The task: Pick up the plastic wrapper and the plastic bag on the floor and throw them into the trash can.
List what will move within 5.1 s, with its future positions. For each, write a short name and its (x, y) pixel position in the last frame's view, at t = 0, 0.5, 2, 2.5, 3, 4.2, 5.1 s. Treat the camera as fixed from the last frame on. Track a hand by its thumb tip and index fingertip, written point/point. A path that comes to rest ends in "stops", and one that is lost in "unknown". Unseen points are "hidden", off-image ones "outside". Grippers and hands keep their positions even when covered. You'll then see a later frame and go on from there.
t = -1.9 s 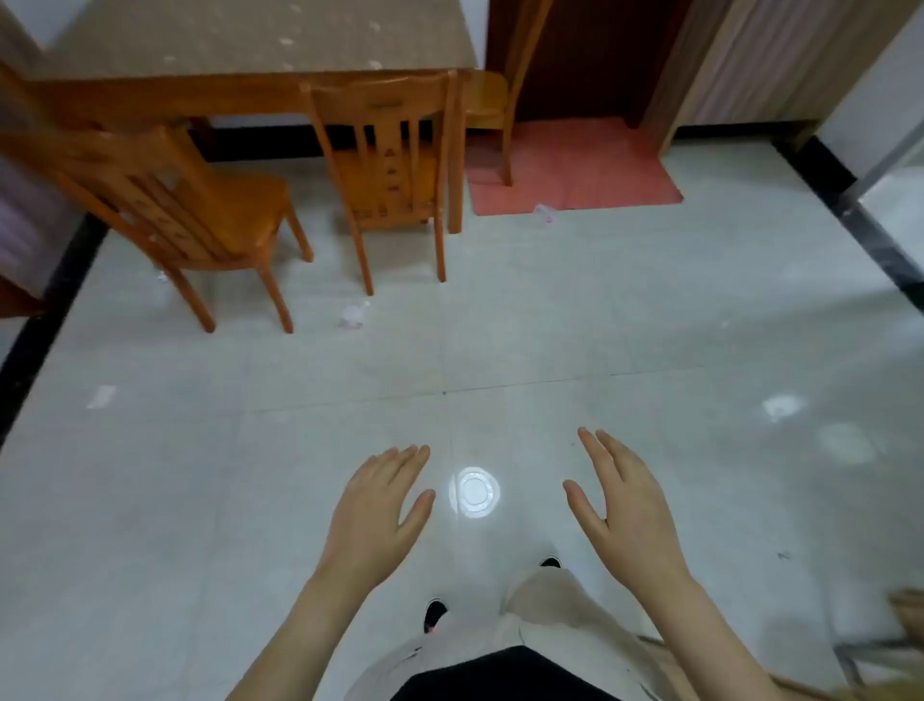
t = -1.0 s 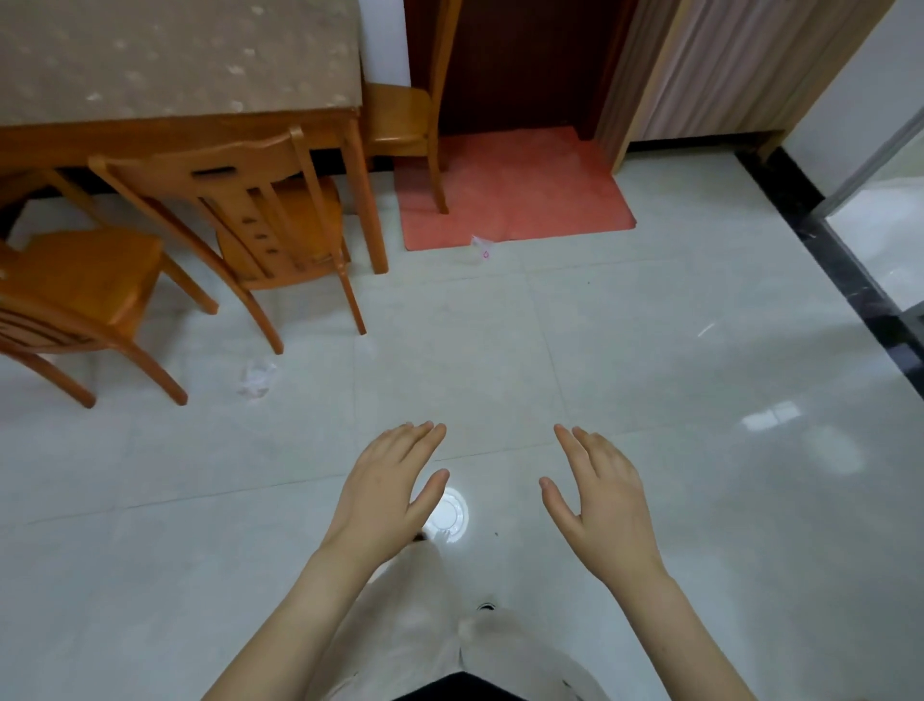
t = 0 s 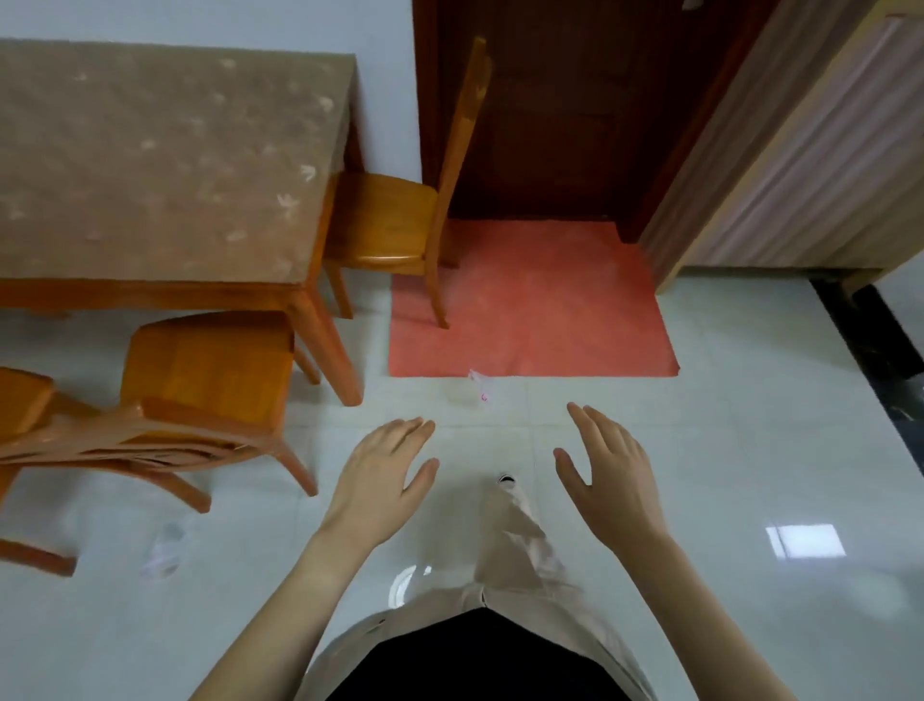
clear plastic wrapper with purple and red print: (478, 386) (478, 386) (480, 384) (494, 294) (479, 184) outside outside
left hand: (433, 459)/(429, 428) (475, 331)/(466, 320) (457, 393)/(453, 388) (465, 303)/(458, 294) (418, 212)/(401, 195) outside outside
right hand: (561, 449)/(573, 410) (532, 310)/(539, 289) (477, 391)/(489, 374) (490, 308)/(508, 283) (477, 202)/(490, 161) outside outside

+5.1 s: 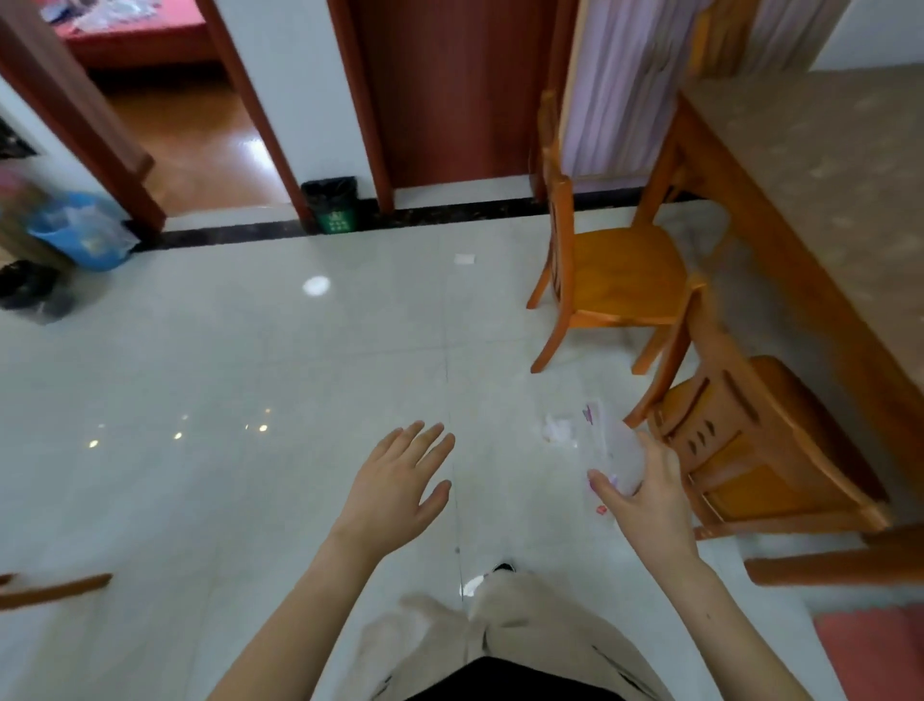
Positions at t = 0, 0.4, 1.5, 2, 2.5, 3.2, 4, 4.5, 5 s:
clear plastic wrapper with purple and red print: (612, 452) (635, 390) (576, 432) (571, 455) (564, 452) (573, 292) (459, 212) (346, 233) (238, 217)
crumpled clear plastic bag: (557, 429) (557, 429) (557, 429) (563, 432) (545, 436) (521, 264) (366, 231) (242, 276) (161, 251)
left hand: (444, 479)/(445, 442) (503, 364)/(512, 345) (541, 411)/(551, 396) (552, 440)/(569, 422) (532, 437)/(544, 424) (511, 275)/(516, 247) (363, 249)/(345, 216) (243, 290)/(210, 266) (155, 267)/(128, 242)
right hand: (591, 472)/(632, 430) (612, 402)/(665, 388) (562, 432)/(592, 436) (561, 454)/(586, 457) (553, 451)/(579, 456) (550, 294)/(596, 289) (444, 227)/(471, 195) (337, 251)/(359, 214) (231, 231)/(252, 198)

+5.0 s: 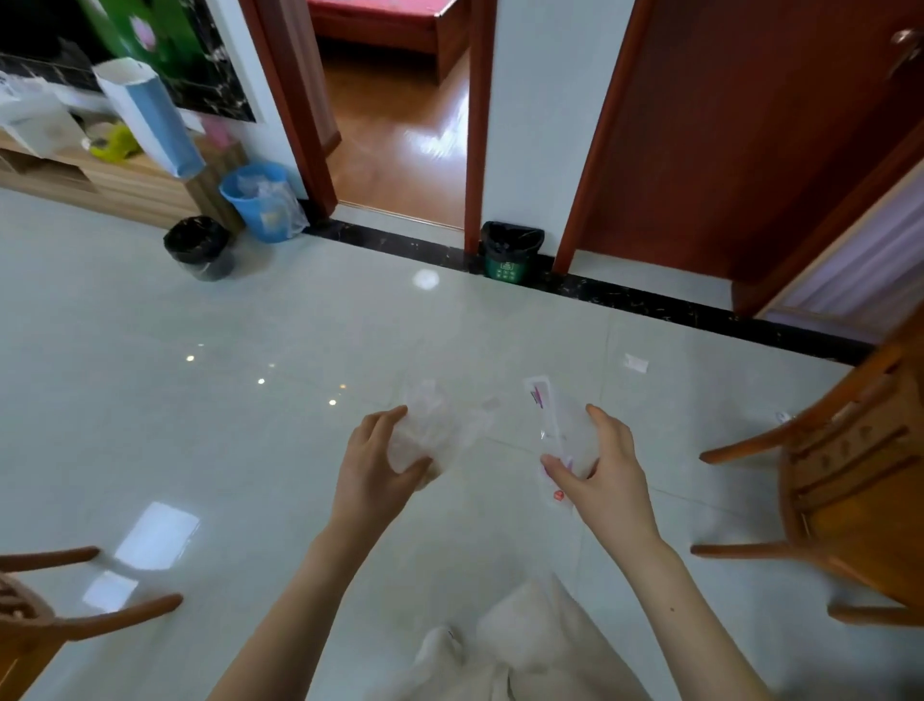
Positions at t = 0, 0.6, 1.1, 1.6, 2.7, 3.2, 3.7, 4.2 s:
clear plastic wrapper with purple and red print: (562, 434) (562, 225) (549, 164) (552, 137) (538, 229) (538, 229) (513, 228) (511, 233)
crumpled clear plastic bag: (433, 428) (471, 221) (475, 160) (499, 138) (516, 229) (510, 232) hidden hidden
left hand: (426, 462)/(402, 410) (470, 244)/(453, 212) (472, 176)/(461, 154) (494, 147)/(486, 135) (512, 237)/(507, 228) (508, 238)/(503, 228) (491, 240)/(486, 230) (491, 239)/(486, 230)
right hand: (549, 457)/(587, 409) (555, 233)/(580, 207) (542, 170)/(564, 152) (544, 141)/(565, 131) (533, 233)/(546, 227) (533, 234)/(546, 227) (513, 234)/(517, 222) (511, 240)/(516, 225)

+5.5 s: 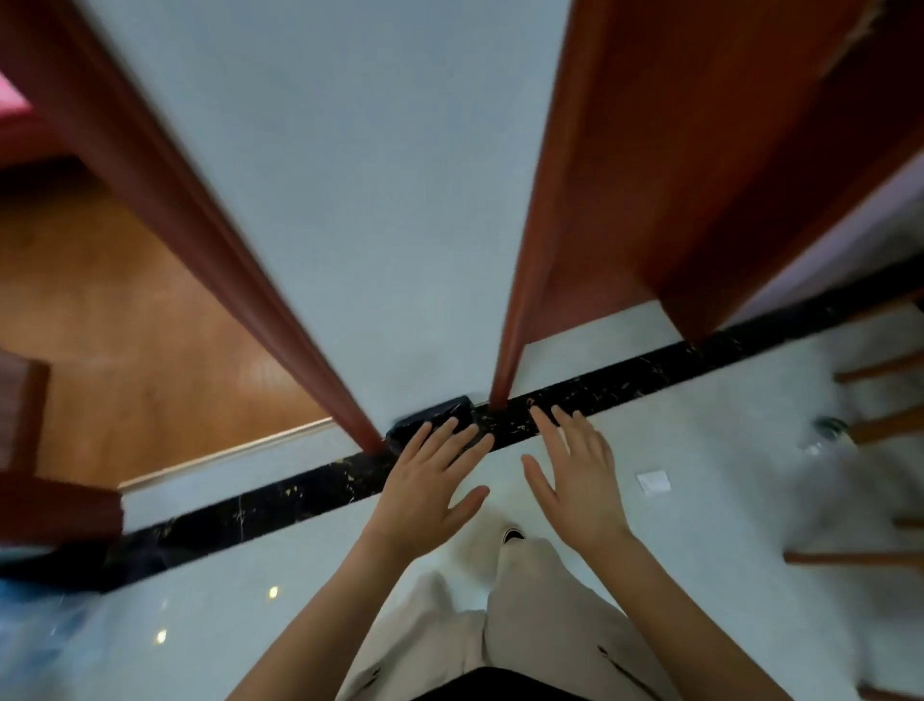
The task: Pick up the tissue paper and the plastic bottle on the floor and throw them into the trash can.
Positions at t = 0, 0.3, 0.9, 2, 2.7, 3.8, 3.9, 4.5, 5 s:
white tissue paper: (654, 481) (654, 481) (654, 481) (654, 481) (654, 481) (666, 472) (675, 464) (785, 382) (834, 372)
left hand: (485, 483)/(488, 435) (494, 512)/(509, 466) (733, 526)/(747, 490) (919, 370)/(902, 352) (716, 426)/(706, 409) (660, 473)/(660, 466) (669, 466)/(668, 459) (777, 383)/(782, 375) (827, 370)/(833, 363)
right hand: (529, 453)/(538, 412) (602, 541)/(628, 503) (895, 664)/(920, 644) outside (765, 426)/(770, 413) (700, 470)/(699, 455) (707, 464)/(708, 449) (837, 399)/(848, 391) (882, 408)/(895, 410)

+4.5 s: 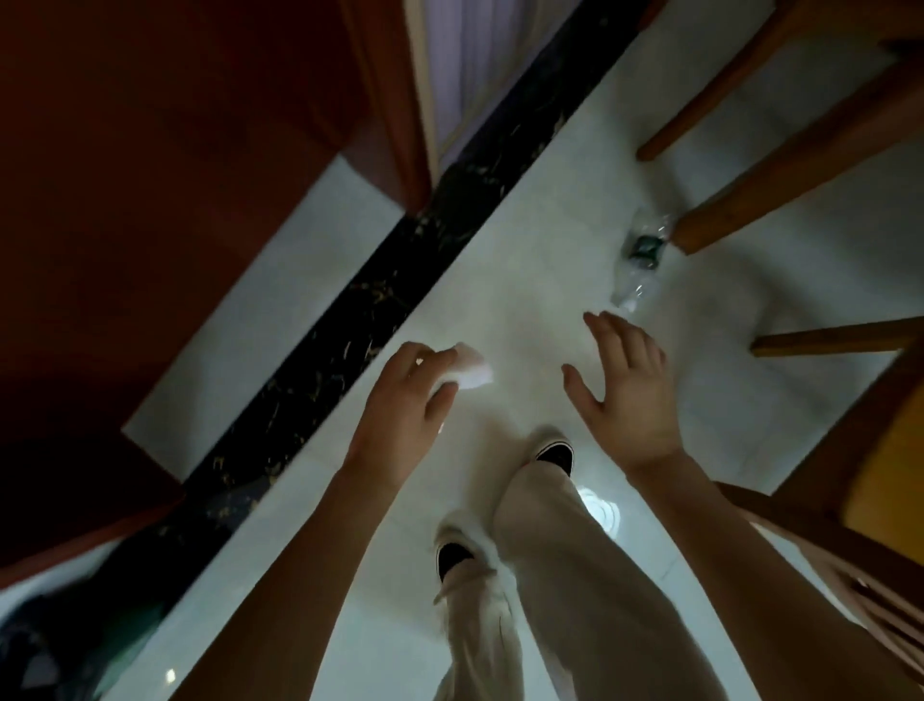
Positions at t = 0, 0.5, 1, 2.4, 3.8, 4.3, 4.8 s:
white tissue paper: (465, 370) (586, 235) (578, 239) hidden hidden hidden hidden
left hand: (447, 385)/(451, 356) (570, 241)/(580, 216) (567, 240)/(576, 226) unknown
right hand: (572, 362)/(594, 319) (682, 276)/(708, 257) (617, 279)/(651, 258) unknown

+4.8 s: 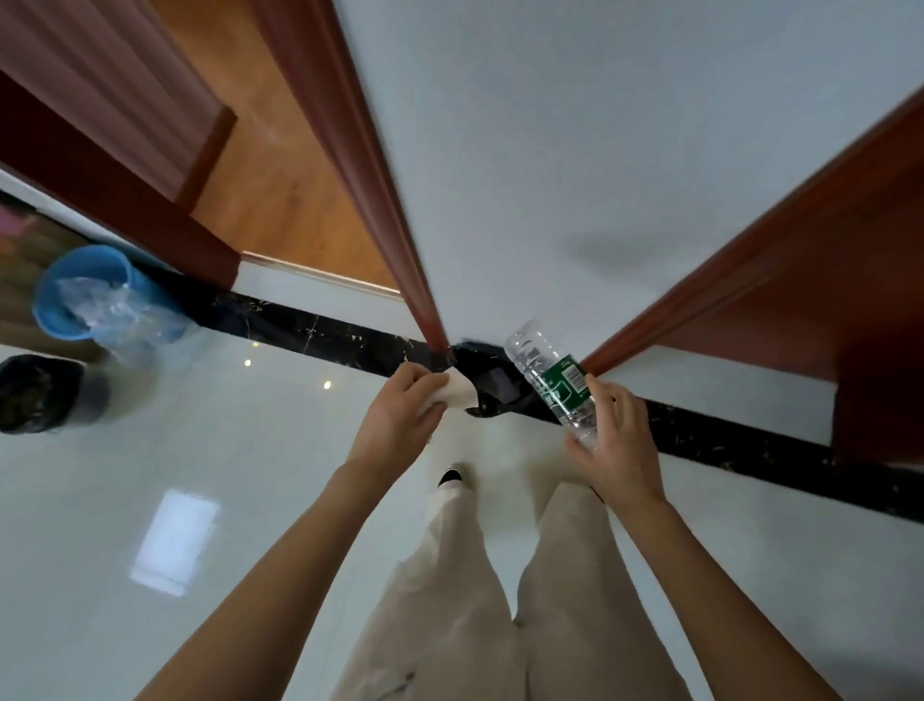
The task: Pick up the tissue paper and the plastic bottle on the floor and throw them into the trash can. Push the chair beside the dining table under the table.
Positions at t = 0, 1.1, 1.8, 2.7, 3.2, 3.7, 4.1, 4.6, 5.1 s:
white tissue paper: (453, 390) (489, 381) (480, 383) hidden hidden hidden hidden hidden hidden
plastic bottle with green label: (557, 383) (531, 383) (497, 377) (498, 384) (498, 384) (498, 384) (498, 384) hidden hidden
left hand: (438, 401)/(442, 378) (486, 388)/(489, 368) (459, 387)/(456, 371) (466, 365)/(463, 340) (504, 373)/(519, 313) (497, 521)/(539, 478) outside outside outside
right hand: (569, 435)/(589, 379) (530, 408)/(544, 383) (509, 398)/(509, 367) (522, 367)/(536, 344) (607, 399)/(634, 348) (599, 615)/(658, 579) outside outside outside

